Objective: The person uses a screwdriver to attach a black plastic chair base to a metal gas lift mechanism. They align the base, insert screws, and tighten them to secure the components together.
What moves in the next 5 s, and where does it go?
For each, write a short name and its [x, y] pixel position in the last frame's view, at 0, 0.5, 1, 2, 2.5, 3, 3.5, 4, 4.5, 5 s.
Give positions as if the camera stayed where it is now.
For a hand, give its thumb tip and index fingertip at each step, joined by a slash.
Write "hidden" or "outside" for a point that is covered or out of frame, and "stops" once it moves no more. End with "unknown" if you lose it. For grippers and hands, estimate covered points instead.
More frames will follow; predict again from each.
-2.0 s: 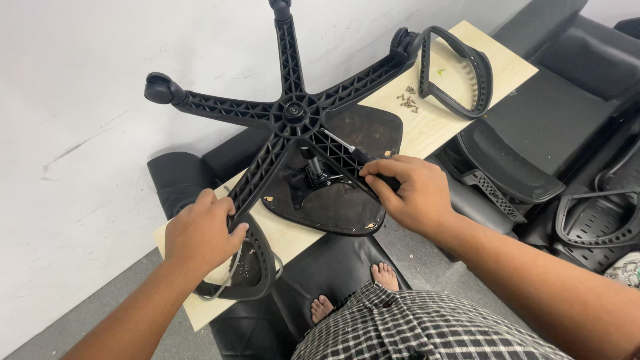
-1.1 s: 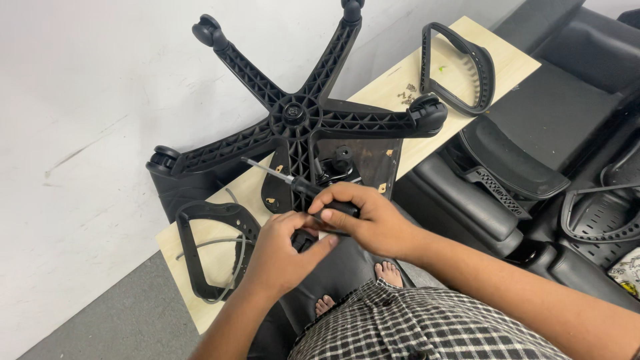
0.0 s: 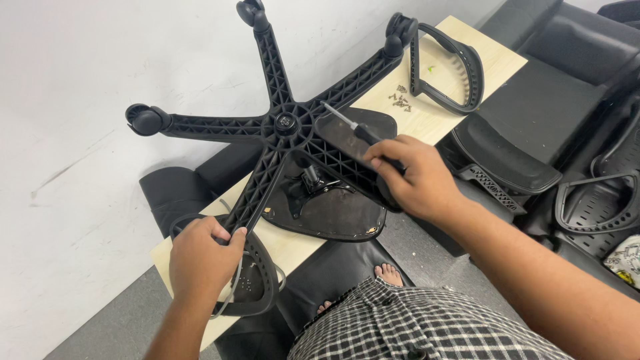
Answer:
black-handled screwdriver: [365, 133] [339, 175] [336, 176] [330, 180] [310, 174] [337, 164] [334, 182] [352, 172] [390, 139] [369, 152]
left hand: [243, 234]/[224, 249] [229, 236]/[211, 254] [227, 237]/[210, 255] [236, 234]/[224, 247] [319, 239]/[311, 227] [352, 232]/[332, 203] [365, 245]/[336, 197] [352, 244]/[333, 249] [295, 248]/[270, 252] [258, 231]/[242, 245]
right hand: [376, 163]/[369, 157] [352, 201]/[344, 197] [351, 203]/[342, 198] [343, 205]/[334, 199] [331, 203]/[320, 200] [355, 186]/[344, 184] [356, 203]/[343, 199] [369, 198]/[361, 191] [402, 172]/[395, 163] [387, 173]/[379, 170]

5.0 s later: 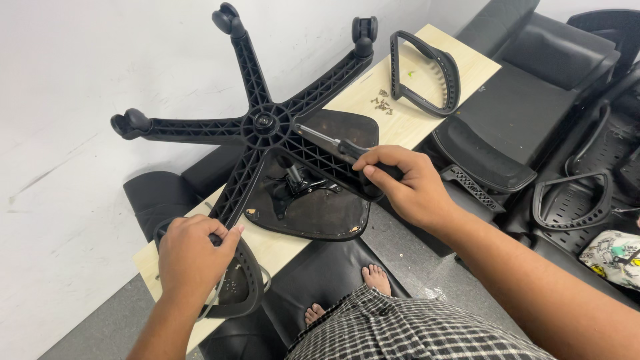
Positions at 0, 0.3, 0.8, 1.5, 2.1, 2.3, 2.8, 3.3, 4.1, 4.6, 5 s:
black-handled screwdriver: [349, 150] [329, 166] [287, 201] [355, 139] [376, 129] [373, 127] [377, 134] [360, 137] stops
left hand: [242, 231]/[226, 245] [260, 229]/[243, 225] [321, 240]/[303, 223] [308, 257]/[298, 253] [257, 249]/[242, 264] [246, 247]/[233, 235] [242, 249]/[229, 238] [260, 241]/[229, 250] [257, 251]/[230, 255] [254, 255]/[237, 254] [248, 259]/[235, 252]
right hand: [367, 170]/[359, 167] [347, 183]/[339, 185] [314, 217]/[298, 215] [369, 160]/[364, 158] [386, 148]/[381, 146] [386, 144]/[380, 133] [387, 143]/[384, 133] [370, 134]/[363, 122] [355, 118]/[378, 121] [368, 126]/[365, 117] [354, 150]/[373, 127]

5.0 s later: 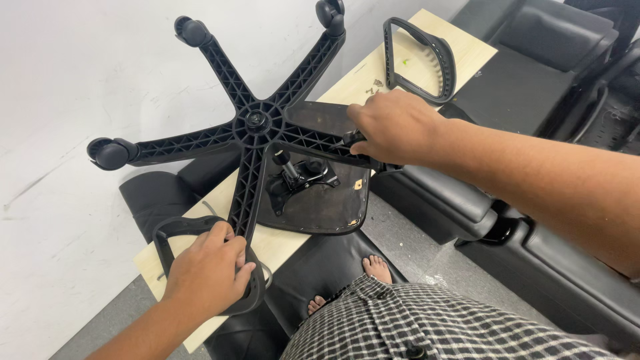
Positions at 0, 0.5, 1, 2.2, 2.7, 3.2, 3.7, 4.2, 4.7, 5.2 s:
black-handled screwdriver: [353, 138] [352, 143] [351, 148] [314, 126] [325, 134] [340, 145] stops
left hand: [250, 269]/[237, 263] [264, 271]/[242, 271] [264, 257]/[239, 271] [276, 260]/[253, 228] [282, 261]/[259, 228] [282, 272]/[263, 233] [282, 282]/[262, 247] [282, 278]/[262, 249] [278, 272]/[260, 248] [280, 272]/[262, 248]
right hand: [353, 152]/[370, 126] [348, 141]/[389, 150] [332, 168]/[343, 153] [287, 131]/[297, 133] [303, 133]/[311, 138] [310, 147]/[320, 149] stops

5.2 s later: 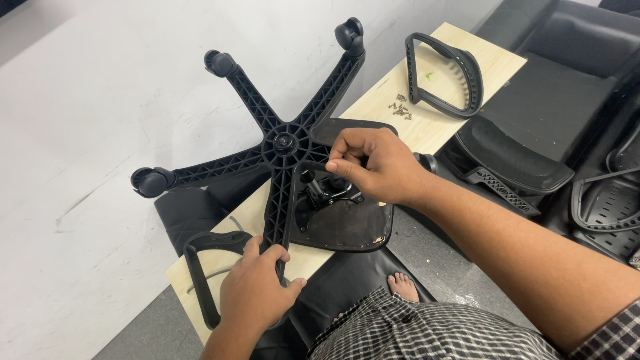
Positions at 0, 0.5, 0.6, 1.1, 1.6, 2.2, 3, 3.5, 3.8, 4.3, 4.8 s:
black-handled screwdriver: [362, 160] [364, 155] [364, 156] [363, 157] [361, 150] [367, 153] [375, 155] [393, 153] [395, 156] [397, 155] [401, 158]
right hand: [328, 167]/[340, 168] [332, 161]/[341, 164] [332, 161]/[342, 163] [332, 163]/[343, 164] [346, 144]/[339, 148] [377, 193]/[377, 186] [380, 155]/[392, 147] [393, 163]/[403, 146] [394, 164]/[401, 148] [398, 165]/[403, 150] [400, 168]/[407, 154]

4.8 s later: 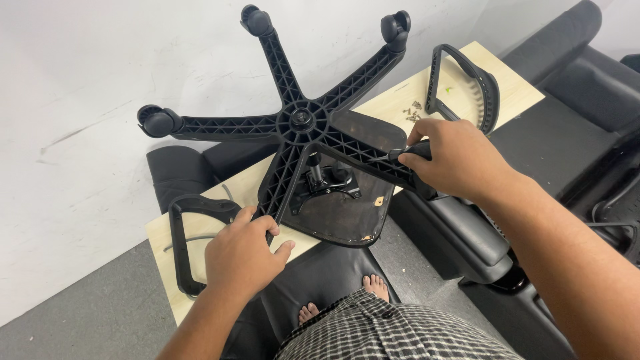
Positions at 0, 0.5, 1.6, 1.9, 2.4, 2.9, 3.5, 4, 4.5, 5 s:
black five-star chair base with casters: [302, 121] [301, 121] [293, 125] [290, 122] [286, 124] [282, 121] [286, 118] [288, 118] [291, 123] [296, 119]
black-handled screwdriver: [409, 152] [407, 152] [395, 164] [387, 179] [360, 186] [341, 182] [360, 159] [364, 151] [336, 155] [314, 169]
left hand: [290, 248]/[273, 233] [289, 247]/[273, 233] [275, 245]/[252, 239] [254, 230]/[232, 225] [246, 228]/[226, 217] [279, 215]/[264, 203] [376, 240]/[361, 191] [401, 220]/[387, 170] [393, 246]/[379, 229] [342, 230]/[331, 231]
right hand: [406, 161]/[416, 150] [398, 159]/[416, 152] [382, 146]/[398, 156] [368, 167]/[380, 177] [341, 176]/[343, 191] [327, 187]/[330, 179] [333, 159]/[339, 159] [361, 145]/[366, 131] [328, 138]/[351, 125] [310, 164]/[315, 152]

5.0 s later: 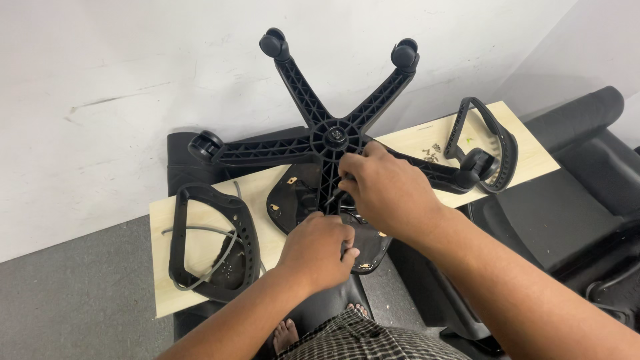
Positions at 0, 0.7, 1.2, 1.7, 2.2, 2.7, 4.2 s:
black five-star chair base with casters: [336, 138] [335, 137] [334, 136] [332, 132] [329, 132] [327, 130] [311, 136]
black-handled screwdriver: [345, 190] [335, 194] [375, 166] [441, 169] [427, 165] [416, 168] [398, 164]
left hand: [354, 254]/[342, 253] [347, 260]/[324, 253] [336, 246]/[314, 242] [299, 227]/[280, 230] [292, 224]/[274, 225] [298, 228]/[274, 228] [301, 232]/[273, 233]
right hand: [344, 184]/[350, 175] [336, 206]/[342, 187] [381, 177]/[387, 160] [449, 177]/[453, 162] [441, 171]/[443, 157] [419, 173]/[425, 161] [423, 166]/[406, 154]

